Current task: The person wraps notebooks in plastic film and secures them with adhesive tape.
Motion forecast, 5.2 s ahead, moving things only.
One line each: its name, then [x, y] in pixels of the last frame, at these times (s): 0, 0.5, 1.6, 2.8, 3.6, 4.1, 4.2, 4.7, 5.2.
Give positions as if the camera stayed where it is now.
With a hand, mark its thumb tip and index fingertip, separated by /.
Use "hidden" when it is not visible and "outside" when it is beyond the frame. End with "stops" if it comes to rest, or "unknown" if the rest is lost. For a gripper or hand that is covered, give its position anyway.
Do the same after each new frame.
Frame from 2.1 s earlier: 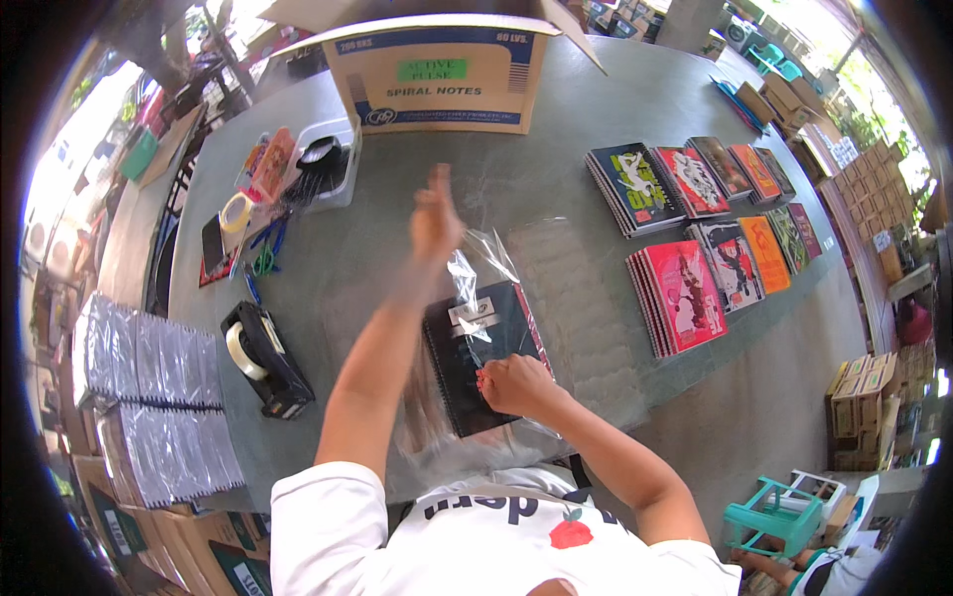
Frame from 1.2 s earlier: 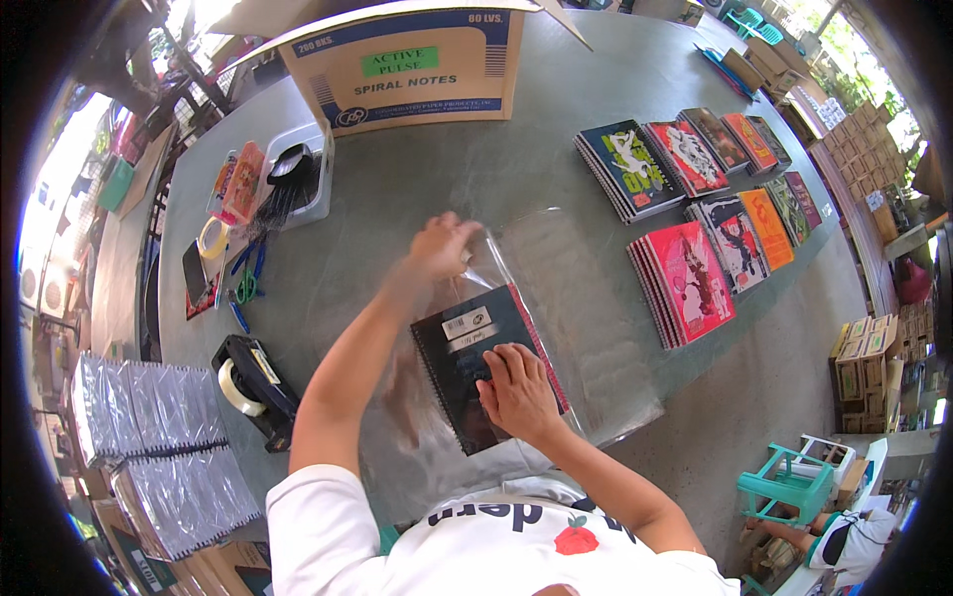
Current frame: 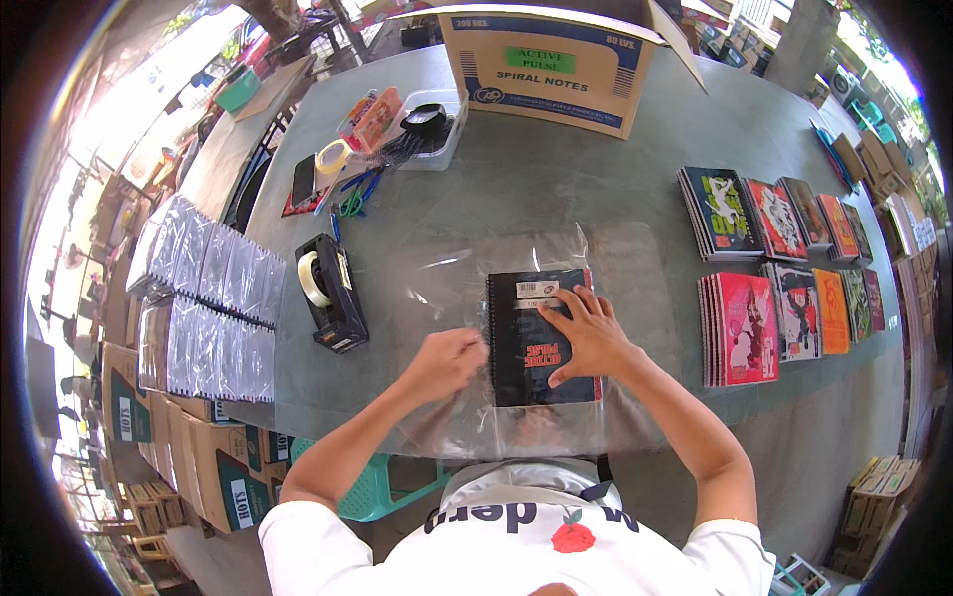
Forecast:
stack of spiral notebooks: [542, 337] [539, 332] [538, 343] [536, 336] [543, 335] [541, 339] [539, 340] [550, 309] [556, 322]
clear plastic film sheet: [499, 340] [514, 326] [537, 322] [534, 322] [543, 335] [541, 339] [539, 340] [549, 281] [557, 309]
left hand: [481, 351]/[476, 357] [547, 396]/[545, 364] [533, 185]/[540, 163] [496, 352]/[500, 339] [333, 366]/[326, 370] [568, 323]/[547, 305] [539, 322]/[508, 294] [531, 332]/[470, 269] [541, 363]/[487, 303]
right hand: [551, 384]/[543, 307] [547, 386]/[514, 343] [544, 401]/[539, 370] [547, 393]/[547, 365] [554, 355]/[550, 288] [544, 360]/[556, 275] [543, 359]/[558, 278] [601, 329]/[624, 266] [593, 363]/[601, 296]

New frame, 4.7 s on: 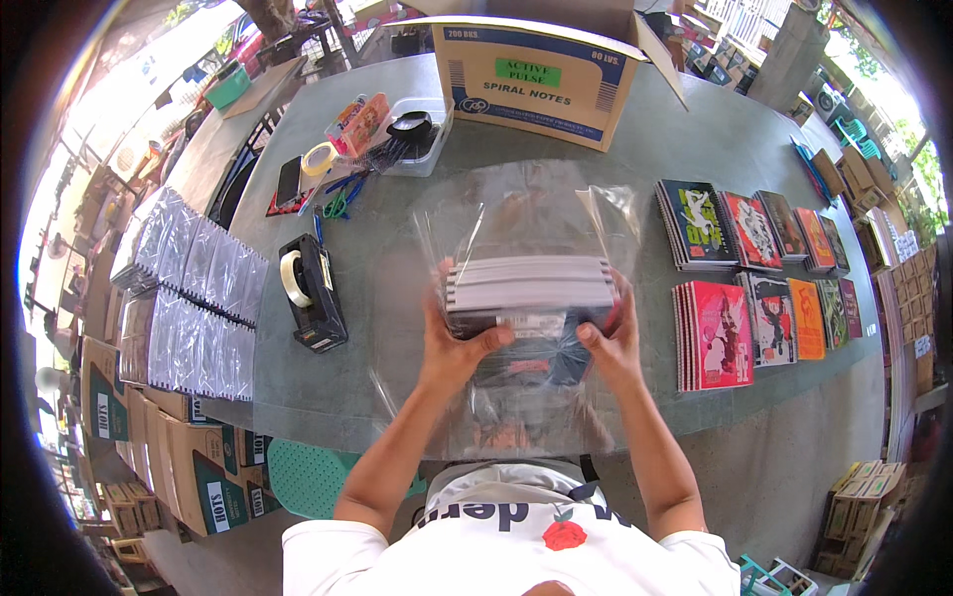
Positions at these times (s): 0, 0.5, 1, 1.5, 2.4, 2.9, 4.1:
stack of spiral notebooks: [529, 310] [534, 324] [556, 335] [556, 329] [527, 330] [538, 330] [528, 332]
clear plastic film sheet: [529, 283] [535, 312] [556, 335] [550, 335] [530, 326] [538, 324] [528, 338]
left hand: [510, 331]/[452, 271] [519, 364]/[468, 305] [508, 364]/[545, 321] [528, 340]/[536, 336] [529, 455]/[551, 437] [538, 349]/[515, 278] [433, 357]/[439, 343]
right hand: [577, 329]/[601, 271] [569, 362]/[578, 300] [569, 369]/[601, 334] [551, 370]/[536, 349] [540, 366]/[531, 354] [537, 384]/[538, 350] [534, 364]/[507, 321]

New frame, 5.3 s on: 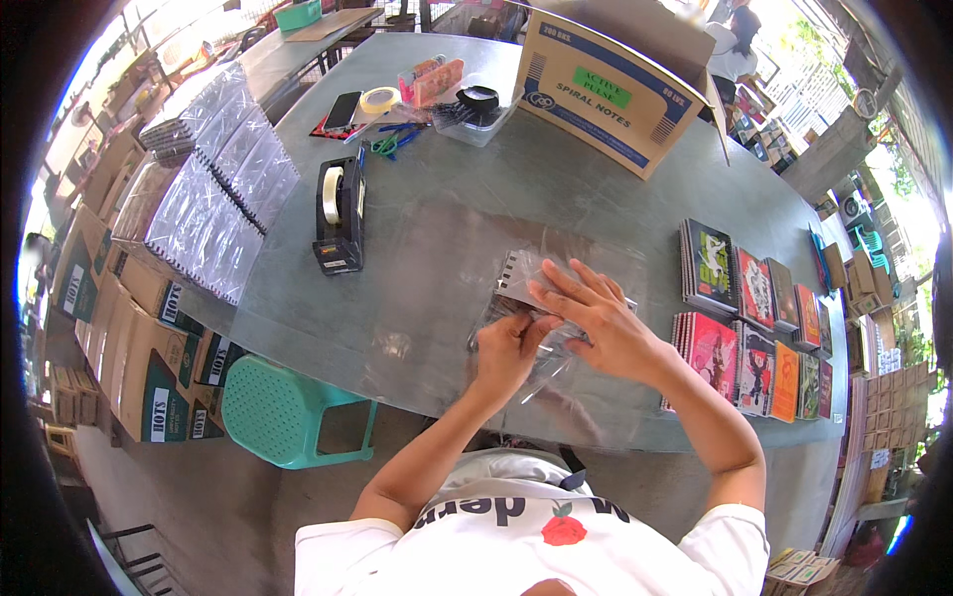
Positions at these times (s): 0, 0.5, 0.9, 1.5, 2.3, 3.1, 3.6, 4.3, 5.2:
stack of spiral notebooks: [554, 301] [556, 303] [551, 296] [551, 349] [576, 304] [566, 307] [539, 311] [540, 312] [560, 307]
clear plastic film sheet: [554, 305] [551, 323] [551, 296] [551, 349] [576, 304] [566, 307] [539, 308] [540, 309] [560, 307]
left hand: [548, 321]/[542, 323] [607, 370]/[621, 367] [513, 279]/[504, 249] [522, 346]/[514, 320] [552, 337]/[539, 310] [527, 325]/[530, 319] [313, 189]/[303, 204] [361, 240]/[351, 247] [480, 297]/[484, 262]
right hand: [566, 339]/[534, 290] [544, 310]/[536, 219] [568, 322]/[585, 275] [541, 385]/[578, 310] [590, 368]/[628, 355] [549, 365]/[539, 328] [553, 368]/[536, 344] [559, 365]/[546, 333] [710, 287]/[713, 264]

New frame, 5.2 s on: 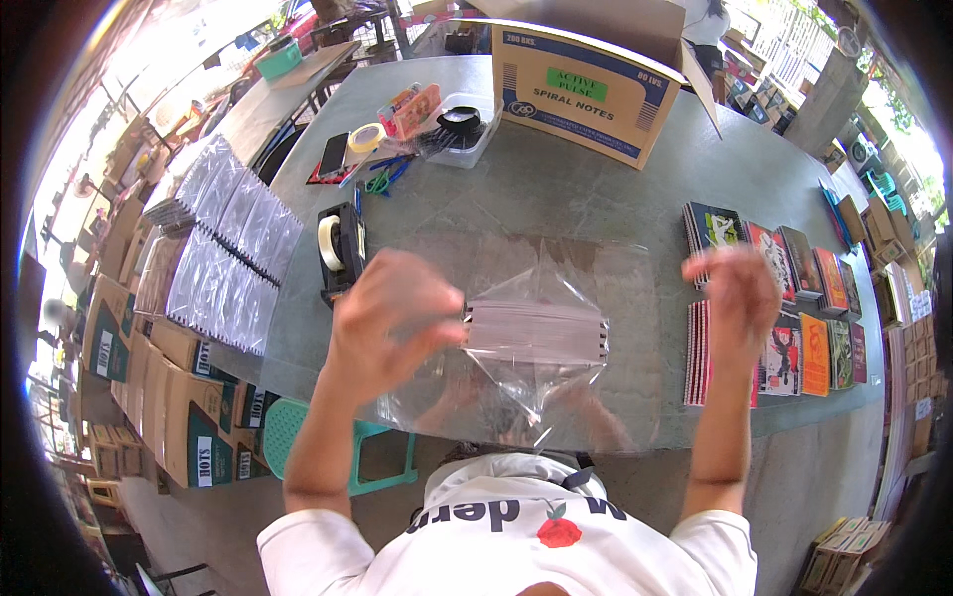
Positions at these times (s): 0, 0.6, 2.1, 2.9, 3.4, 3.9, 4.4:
stack of spiral notebooks: [536, 334] [535, 328] [502, 336] [520, 332] [507, 404] [123, 271] hidden
clear plastic film sheet: [536, 334] [535, 328] [502, 336] [520, 332] [507, 404] [123, 271] hidden
left hand: [458, 334]/[453, 303] [532, 364]/[503, 285] [329, 273]/[332, 285] [521, 356]/[513, 364] [479, 395]/[462, 366] [102, 298]/[96, 300] [114, 306]/[108, 295]
right hand: [693, 288]/[695, 261] [551, 351]/[569, 331] [554, 364]/[522, 331] [544, 363]/[519, 319] [580, 360]/[560, 393] [488, 358]/[476, 327] [562, 387]/[567, 362]

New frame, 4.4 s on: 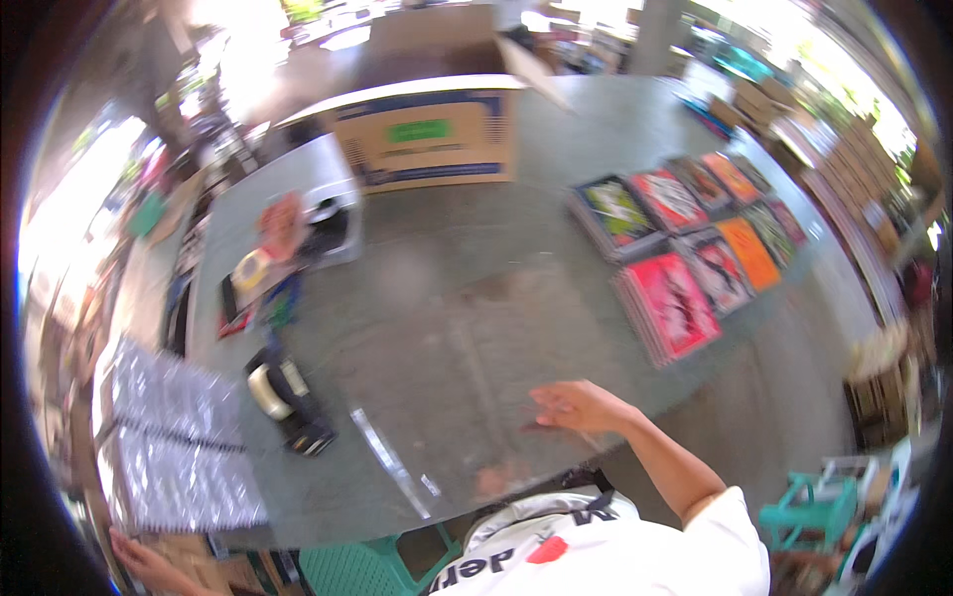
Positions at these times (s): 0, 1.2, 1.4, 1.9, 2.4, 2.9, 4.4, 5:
navy and green badminton notebook: [615, 213] [615, 213] [609, 215] [695, 182] hidden hidden hidden hidden
pink tennis notebook: [673, 304] [678, 318] [677, 318] [679, 322] [746, 261] [775, 260] [776, 219] [787, 244]
white and navy karate notebook: [718, 271] [718, 271] [718, 271] [718, 271] [709, 277] [752, 245] [788, 293] hidden
orange gymnastics notebook: [750, 252] [750, 252] [750, 252] [750, 252] [750, 252] [750, 252] [759, 222] [797, 251]
black Savage basketball notebook: [700, 183] [700, 183] [700, 183] [700, 183] [700, 183] [700, 183] [700, 183] [801, 283]
left hand: [116, 523]/[105, 514] [662, 328]/[697, 300] [666, 340]/[700, 310] [671, 339]/[694, 307] [736, 273]/[717, 259] [770, 285]/[769, 272] [764, 257]/[750, 244] [693, 216]/[682, 206]
right hand: [542, 422]/[535, 396] [677, 224]/[675, 225] [615, 229]/[629, 212] [712, 196]/[701, 184] [758, 266]/[749, 260] [783, 265]/[771, 260] [784, 253]/[776, 250] [809, 283]/[799, 282]

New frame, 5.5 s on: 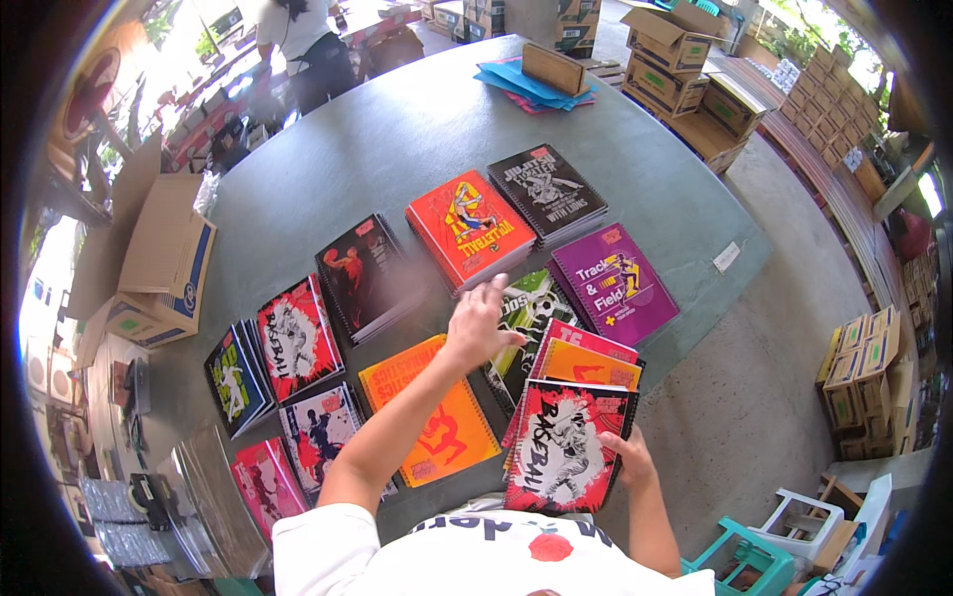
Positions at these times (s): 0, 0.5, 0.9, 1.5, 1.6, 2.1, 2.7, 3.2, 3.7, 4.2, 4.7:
pink tennis notebook: [588, 341] [607, 340] [607, 352] [598, 343] [608, 353] [616, 369] [612, 365] [622, 365] [611, 365] [621, 383] [542, 467]
orange gymnastics notebook: [584, 368] [601, 363] [606, 374] [612, 376] [613, 376] [611, 392] [605, 388] [622, 395] [646, 415] [610, 409] hidden
green soccer notebook: [529, 331] [521, 246] [582, 452] [556, 490] [546, 497] [522, 508] [615, 440] [622, 445] [562, 521] [527, 399] hidden
orange-red volleyball notebook: [469, 225] [468, 224] [468, 223] [594, 410] [578, 437] [561, 438] [508, 445] [512, 457] [515, 454] hidden hidden
black jiu-jitsu notebook: [546, 189] [546, 189] [546, 189] [546, 189] [546, 189] [571, 212] [566, 454] [564, 445] [580, 438] [568, 532] [495, 588]
purple track and field notebook: [615, 285] [615, 285] [615, 285] [615, 285] [615, 285] [615, 285] [615, 285] [615, 285] [634, 241] [564, 471] [554, 550]
left hand: [514, 344]/[501, 305] [462, 208]/[460, 207] [504, 271]/[490, 248] [522, 371]/[549, 383] [536, 368]/[565, 380] [567, 255]/[584, 218] [518, 442]/[505, 403] [574, 360]/[598, 352] [577, 245]/[600, 233] [537, 456]/[521, 422] [389, 535]/[374, 511]
right hand: [597, 441]/[595, 418] [626, 437]/[607, 422] [609, 455]/[603, 433] [670, 431]/[618, 417] [636, 448]/[611, 428] [609, 462]/[593, 448] [617, 460]/[598, 453] [611, 466]/[602, 438] [616, 459]/[603, 447] [623, 483]/[594, 454] [567, 584]/[571, 540]

